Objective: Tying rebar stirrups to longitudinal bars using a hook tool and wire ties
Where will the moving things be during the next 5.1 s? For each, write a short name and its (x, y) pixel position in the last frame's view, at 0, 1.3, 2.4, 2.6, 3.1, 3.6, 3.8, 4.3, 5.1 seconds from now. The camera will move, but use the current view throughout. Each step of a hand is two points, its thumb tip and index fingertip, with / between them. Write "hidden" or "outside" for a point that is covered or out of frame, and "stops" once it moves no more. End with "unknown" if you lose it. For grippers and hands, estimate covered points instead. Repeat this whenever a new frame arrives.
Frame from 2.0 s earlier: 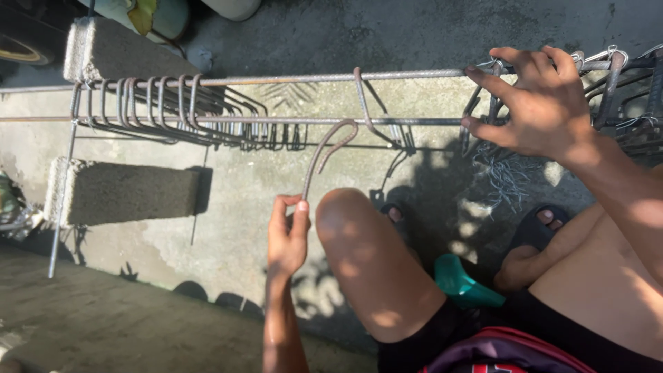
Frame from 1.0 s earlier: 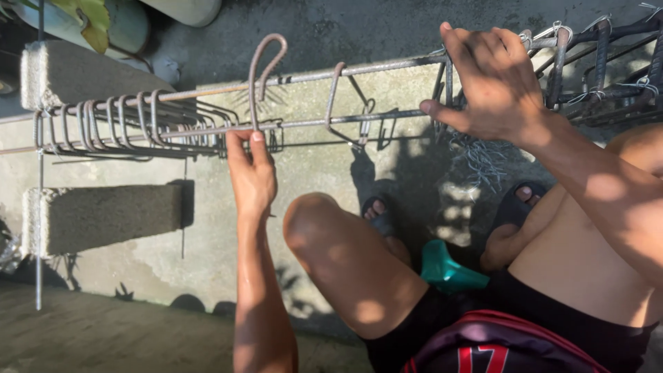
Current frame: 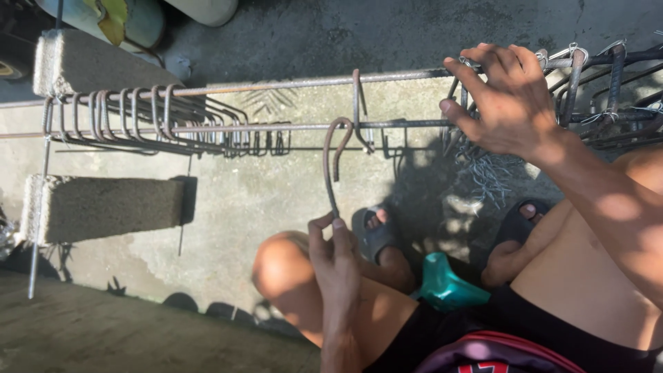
steel rebar hook tool with loop handle: (331, 201) (335, 150) (356, 157) (340, 179) (370, 203) (380, 204) (354, 205) (366, 155) (385, 205)
rectangular rebar stirrup: (356, 106) (373, 104) (397, 103) (397, 103) (405, 104) (409, 103) (410, 103) (410, 103) (420, 101)
left hand: (334, 225)/(334, 217) (331, 170)/(330, 167) (357, 177)/(357, 169) (349, 203)/(349, 195) (376, 229)/(375, 221) (383, 230)/(384, 221) (375, 229)/(374, 222) (372, 179)/(372, 173) (391, 232)/(392, 223)
right hand: (448, 100)/(453, 56) (465, 90)/(452, 60) (464, 93)/(452, 60) (466, 91)/(447, 67) (462, 90)/(470, 72) (465, 82)/(474, 79) (462, 82)/(472, 81) (456, 87)/(476, 88) (461, 87)/(466, 66)

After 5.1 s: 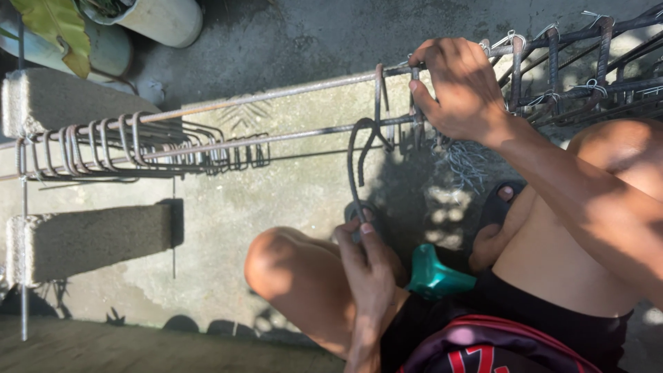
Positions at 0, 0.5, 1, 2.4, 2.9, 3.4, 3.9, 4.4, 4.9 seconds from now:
steel rebar hook tool with loop handle: (357, 205) (362, 202) (355, 151) (394, 276) (337, 188) (251, 171) (266, 176) (283, 169) (377, 183)
left hand: (366, 231)/(367, 222) (370, 228)/(369, 220) (360, 172)/(359, 167) (377, 253)/(358, 263) (329, 185)/(291, 163) (264, 178)/(294, 188) (265, 176)/(296, 188) (290, 169)/(315, 187) (408, 217)/(385, 183)
right hand: (415, 84)/(418, 63) (413, 81)/(416, 62) (414, 83)/(417, 62) (425, 234)/(416, 281) (391, 233)/(355, 208) (391, 168)/(391, 185) (454, 210)/(454, 194) (445, 195)/(453, 194) (422, 153)/(434, 140)

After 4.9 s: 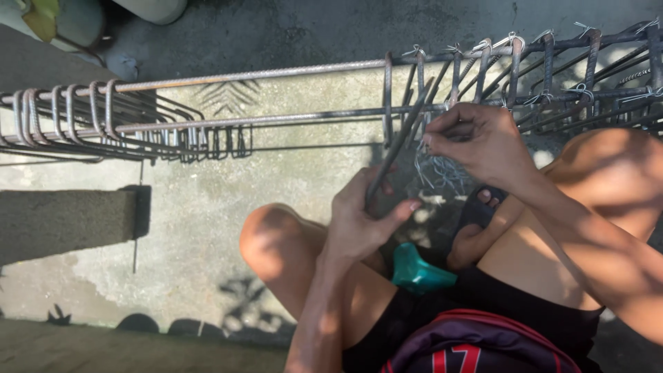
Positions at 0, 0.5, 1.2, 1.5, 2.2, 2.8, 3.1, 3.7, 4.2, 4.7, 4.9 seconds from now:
steel rebar hook tool with loop handle: (383, 169) (379, 184) (384, 188) (353, 175) (405, 193) (409, 205) (413, 216) (399, 185) (376, 172) (376, 180) (372, 175)
thin wire tie: (423, 146) (418, 133) (409, 144) (406, 153) (417, 157) (414, 161) (418, 163) (416, 187) (396, 168) (400, 174) (393, 160)
left hand: (413, 203)/(391, 170) (390, 179)/(386, 166) (389, 180)/(392, 166) (372, 166)/(384, 164) (410, 186)/(417, 175) (416, 192)/(417, 177) (416, 199)/(418, 188) (411, 188)/(411, 201) (394, 171)/(394, 195) (398, 169)/(396, 200) (388, 169)/(394, 178)
right hand: (425, 144)/(436, 132) (414, 140)/(432, 117) (418, 131)/(406, 124) (415, 134)/(403, 132) (419, 133)/(404, 147) (414, 136)/(398, 143) (407, 160)/(399, 151) (400, 203)/(403, 203) (404, 182)/(393, 156) (399, 182)/(391, 166) (400, 163)/(394, 152)

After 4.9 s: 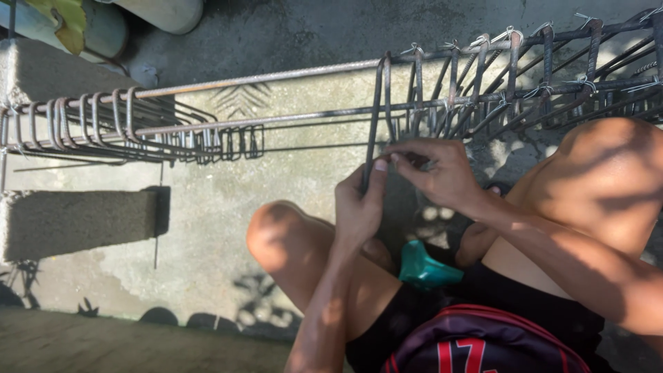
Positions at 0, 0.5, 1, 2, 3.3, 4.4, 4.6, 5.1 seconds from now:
steel rebar hook tool with loop handle: (368, 171) (358, 136) (320, 112) (368, 139) (336, 135) (338, 182) (347, 188) (353, 193)
thin wire tie: (388, 156) (462, 88) (465, 81) (436, 109) (400, 102) hidden hidden hidden
left hand: (383, 164)/(390, 174) (359, 153)/(356, 140) (357, 127)/(351, 133) (375, 148)/(365, 128) (345, 150)/(341, 131) (339, 187)/(343, 172) (345, 195)/(353, 182) (348, 198)/(359, 187)
right hand: (396, 158)/(389, 148) (464, 83)/(463, 73) (474, 72)/(470, 64) (441, 106)/(441, 93) (406, 94)/(412, 93) (401, 121)/(399, 116) stops

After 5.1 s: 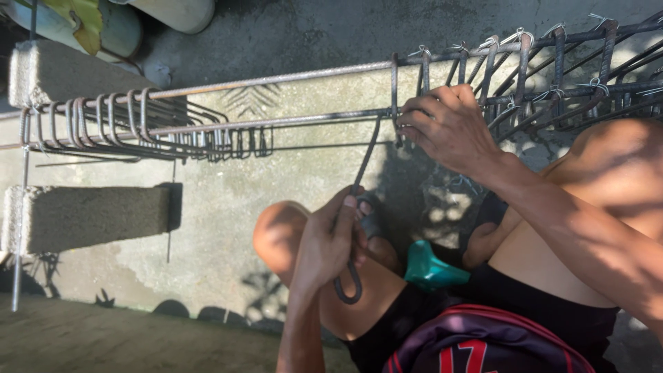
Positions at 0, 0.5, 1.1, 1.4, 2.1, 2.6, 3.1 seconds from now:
steel rebar hook tool with loop handle: (353, 197) (351, 192) (379, 200) (352, 195) (397, 203) (367, 197) (388, 217)
left hand: (349, 202)/(360, 190) (354, 199)/(365, 184) (383, 218)/(375, 199) (354, 204)/(361, 191) (407, 222)/(394, 199) (369, 207)/(379, 193) (399, 228)/(405, 226)
right hand: (402, 124)/(404, 119) (401, 124)/(392, 103) (403, 117)/(399, 115) (408, 113)/(401, 107) (395, 112)/(400, 105) (402, 111)/(395, 114) (399, 130)/(395, 120)

